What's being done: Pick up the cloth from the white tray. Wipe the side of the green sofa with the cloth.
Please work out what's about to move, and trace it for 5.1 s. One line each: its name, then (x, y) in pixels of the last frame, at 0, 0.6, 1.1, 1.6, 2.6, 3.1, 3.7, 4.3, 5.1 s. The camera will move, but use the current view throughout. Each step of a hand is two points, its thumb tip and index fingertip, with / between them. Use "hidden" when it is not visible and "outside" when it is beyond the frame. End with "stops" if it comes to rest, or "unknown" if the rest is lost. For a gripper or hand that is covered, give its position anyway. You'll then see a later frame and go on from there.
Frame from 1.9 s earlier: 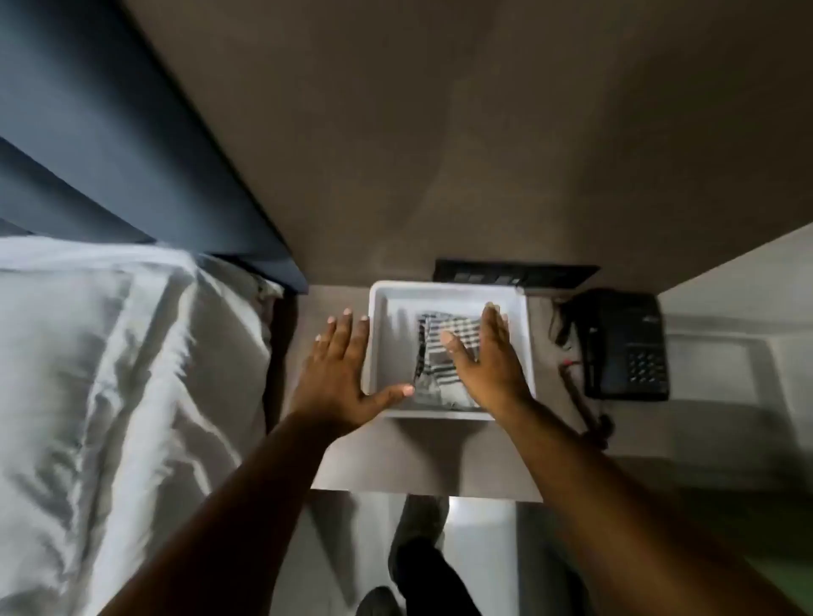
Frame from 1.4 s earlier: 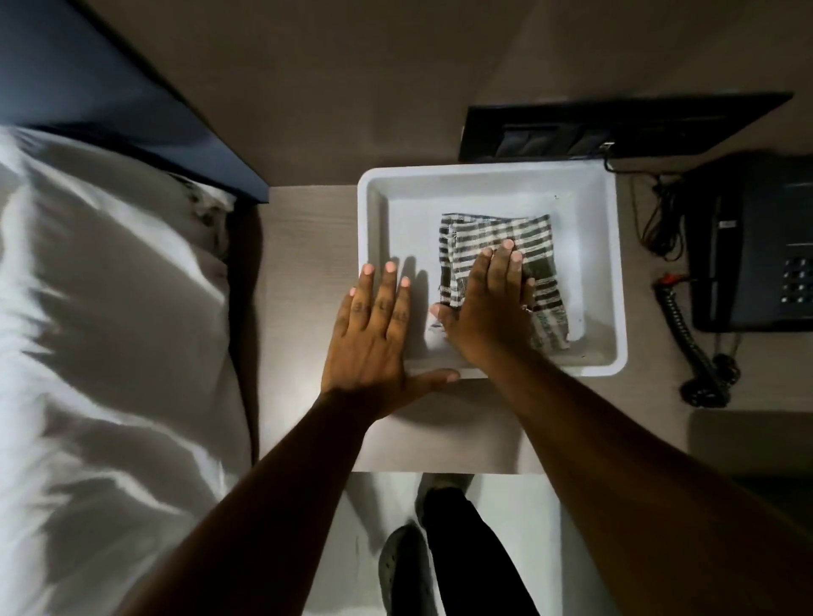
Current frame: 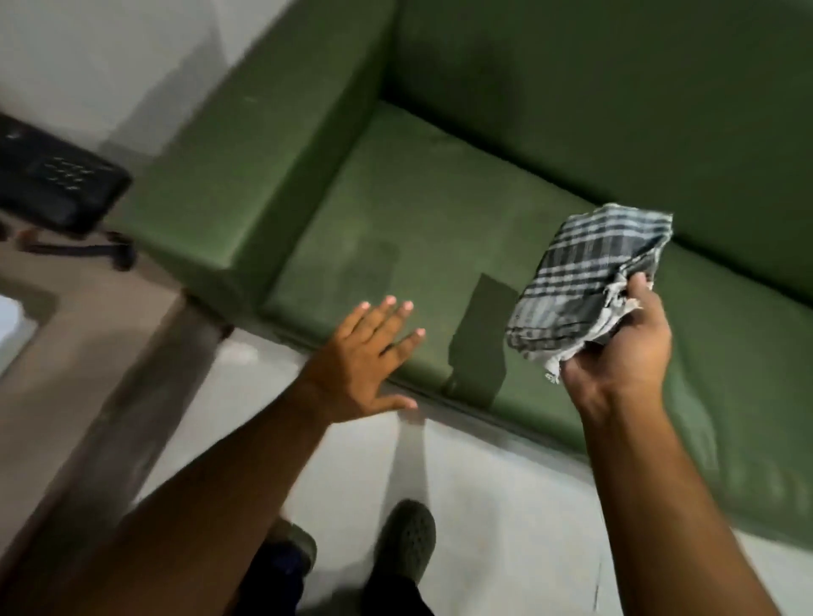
black and white checkered cloth: (588, 282) (700, 589) (673, 588) (715, 582) (669, 505) (725, 525) (609, 486) (675, 508) (721, 521)
left hand: (417, 401)/(415, 332) (553, 440)/(581, 406) (676, 499)/(732, 490) (773, 531)/outside (773, 537)/outside (766, 531)/outside stops
right hand: (623, 278)/(586, 255) outside/(720, 575) (697, 610)/(681, 584) (708, 574)/(703, 566) (671, 502)/(663, 501) (730, 520)/(729, 522) (609, 481)/(597, 473) (676, 505)/(681, 513) (730, 510)/(733, 515)

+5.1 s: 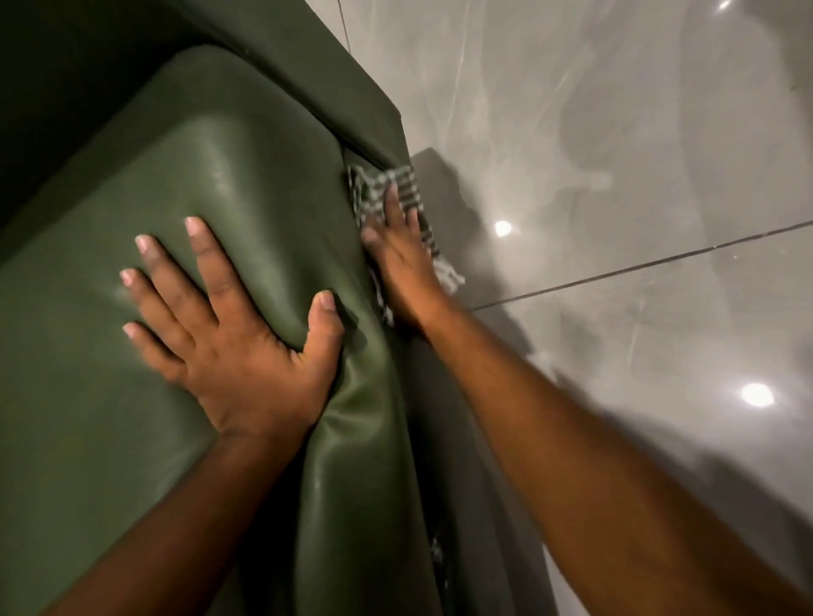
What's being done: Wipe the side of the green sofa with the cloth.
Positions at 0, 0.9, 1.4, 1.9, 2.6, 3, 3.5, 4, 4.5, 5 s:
black and white checkered cloth: (396, 229) (396, 225) outside (452, 489) outside outside (510, 590) outside outside outside
left hand: (321, 286)/(181, 229) (322, 288)/(186, 231) outside outside outside outside outside outside outside outside
right hand: (366, 228)/(373, 198) (368, 234)/(372, 207) outside (426, 505)/(427, 452) outside outside/(470, 580) (504, 595)/(510, 548) outside outside/(465, 575) outside

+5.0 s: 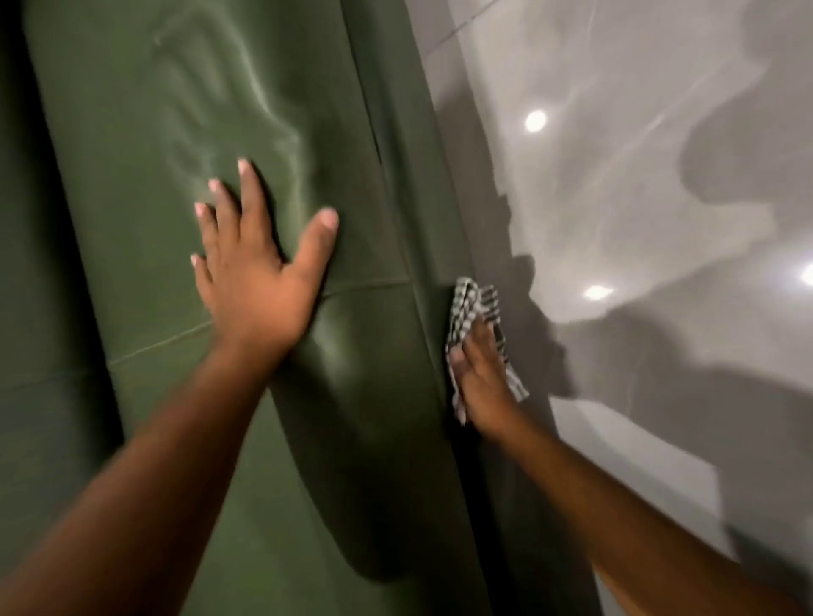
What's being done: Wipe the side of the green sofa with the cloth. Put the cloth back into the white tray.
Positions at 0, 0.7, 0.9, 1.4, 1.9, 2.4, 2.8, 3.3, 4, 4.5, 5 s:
black and white checkered cloth: (478, 339) (467, 279) (456, 317) (425, 194) (395, 73) outside outside outside hidden hidden hidden
left hand: (326, 211)/(241, 155) (339, 259)/(242, 205) (342, 250)/(238, 168) outside outside (298, 0)/outside (308, 11)/outside outside outside unknown
right hand: (451, 350)/(468, 313) (443, 284)/(457, 253) (431, 352)/(440, 298) unknown

